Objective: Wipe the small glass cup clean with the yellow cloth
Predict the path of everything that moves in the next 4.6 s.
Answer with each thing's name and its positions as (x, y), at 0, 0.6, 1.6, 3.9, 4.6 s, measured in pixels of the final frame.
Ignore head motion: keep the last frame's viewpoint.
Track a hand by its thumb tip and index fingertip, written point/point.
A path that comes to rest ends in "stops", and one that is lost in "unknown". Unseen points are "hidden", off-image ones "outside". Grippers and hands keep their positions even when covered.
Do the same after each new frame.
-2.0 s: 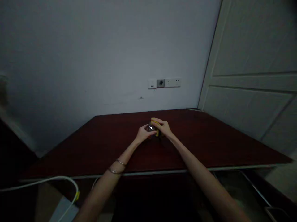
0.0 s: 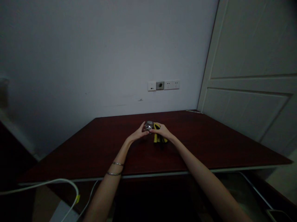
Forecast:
yellow cloth: (159, 135) (159, 136) (156, 129) (152, 130) (151, 129)
right hand: (151, 131)/(151, 124) (151, 130)/(151, 128) (154, 125)/(154, 122) (150, 131)/(147, 128) (149, 131)/(147, 126)

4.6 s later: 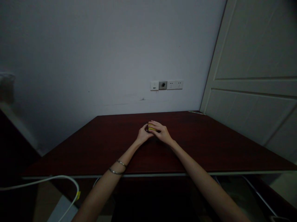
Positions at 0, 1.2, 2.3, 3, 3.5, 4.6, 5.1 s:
left hand: (156, 134)/(152, 124) (156, 132)/(153, 125) (150, 127)/(152, 126) (154, 133)/(151, 124) (156, 137)/(151, 123) stops
right hand: (151, 131)/(148, 126) (155, 124)/(154, 121) (151, 129)/(154, 121) (152, 127)/(152, 120) (155, 124)/(154, 119) (155, 125)/(153, 120) (152, 129)/(148, 123)

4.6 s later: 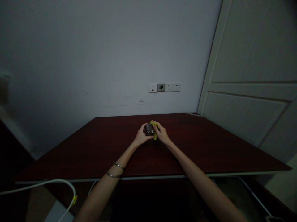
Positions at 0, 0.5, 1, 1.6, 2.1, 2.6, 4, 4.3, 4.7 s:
yellow cloth: (155, 129) (149, 128) (150, 128) (151, 127) (153, 128) (156, 129) (155, 133) stops
left hand: (154, 137)/(149, 124) (154, 137)/(149, 124) (155, 138)/(151, 125) (155, 136)/(151, 126) (154, 134)/(151, 125) (155, 135)/(152, 126) (150, 130)/(151, 131) (152, 137)/(151, 126) (154, 138)/(151, 127)
right hand: (154, 126)/(152, 122) (150, 131)/(146, 125) (152, 132)/(147, 126) (153, 130)/(150, 123) (154, 131)/(151, 124) (155, 126)/(152, 122) (150, 137)/(152, 123) (152, 132)/(154, 123) (155, 128)/(155, 123)

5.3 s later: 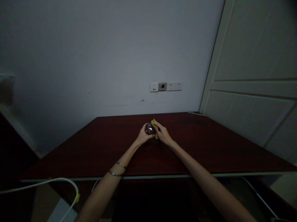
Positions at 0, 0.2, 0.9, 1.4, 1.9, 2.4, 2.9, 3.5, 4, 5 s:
yellow cloth: (155, 128) (154, 126) (151, 128) (150, 132) (151, 127) (154, 125) (157, 128) (157, 128) (153, 125) (157, 128)
left hand: (156, 136)/(150, 124) (155, 135)/(149, 124) (156, 137)/(151, 124) (156, 138)/(152, 126) (155, 135)/(150, 124) (154, 132)/(150, 124) (155, 132)/(153, 125) (155, 132)/(153, 127) (155, 133)/(152, 126) (153, 128)/(153, 128)
right hand: (155, 127)/(152, 121) (153, 127)/(151, 120) (155, 132)/(149, 124) (155, 134)/(147, 127) (155, 131)/(148, 123) (152, 125)/(149, 119) (156, 125)/(152, 118) (157, 127)/(153, 120) (157, 129)/(148, 123) (154, 130)/(154, 119)

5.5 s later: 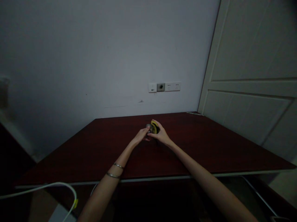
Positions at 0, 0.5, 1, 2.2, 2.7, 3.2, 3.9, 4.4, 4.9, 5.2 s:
left hand: (149, 127)/(152, 130) (154, 134)/(151, 123) (153, 133)/(148, 123) (153, 138)/(148, 125) (154, 137)/(148, 126) (154, 139)/(150, 126) (155, 141)/(152, 126) (154, 139)/(151, 126) (154, 138)/(151, 127) (154, 136)/(150, 127)
right hand: (149, 134)/(153, 120) (150, 128)/(153, 119) (154, 121)/(151, 119) (149, 129)/(148, 124) (150, 131)/(148, 125) (152, 128)/(150, 124) (152, 127)/(151, 124) (150, 131)/(148, 126) (149, 133)/(147, 127) (152, 127)/(151, 123)

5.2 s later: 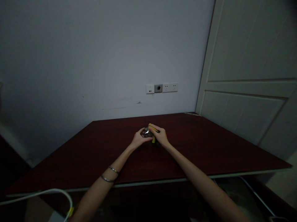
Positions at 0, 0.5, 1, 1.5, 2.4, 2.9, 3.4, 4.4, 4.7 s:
yellow cloth: (154, 133) (154, 135) (155, 136) (153, 133) (156, 136) (154, 137) (155, 135) (148, 134) (152, 132)
right hand: (150, 129)/(149, 125) (152, 128)/(150, 124) (151, 128)/(150, 126) (149, 132)/(149, 124) (149, 132)/(151, 123) (149, 131)/(149, 125) (152, 127)/(151, 124) (145, 136)/(142, 128) (147, 126)/(145, 123)

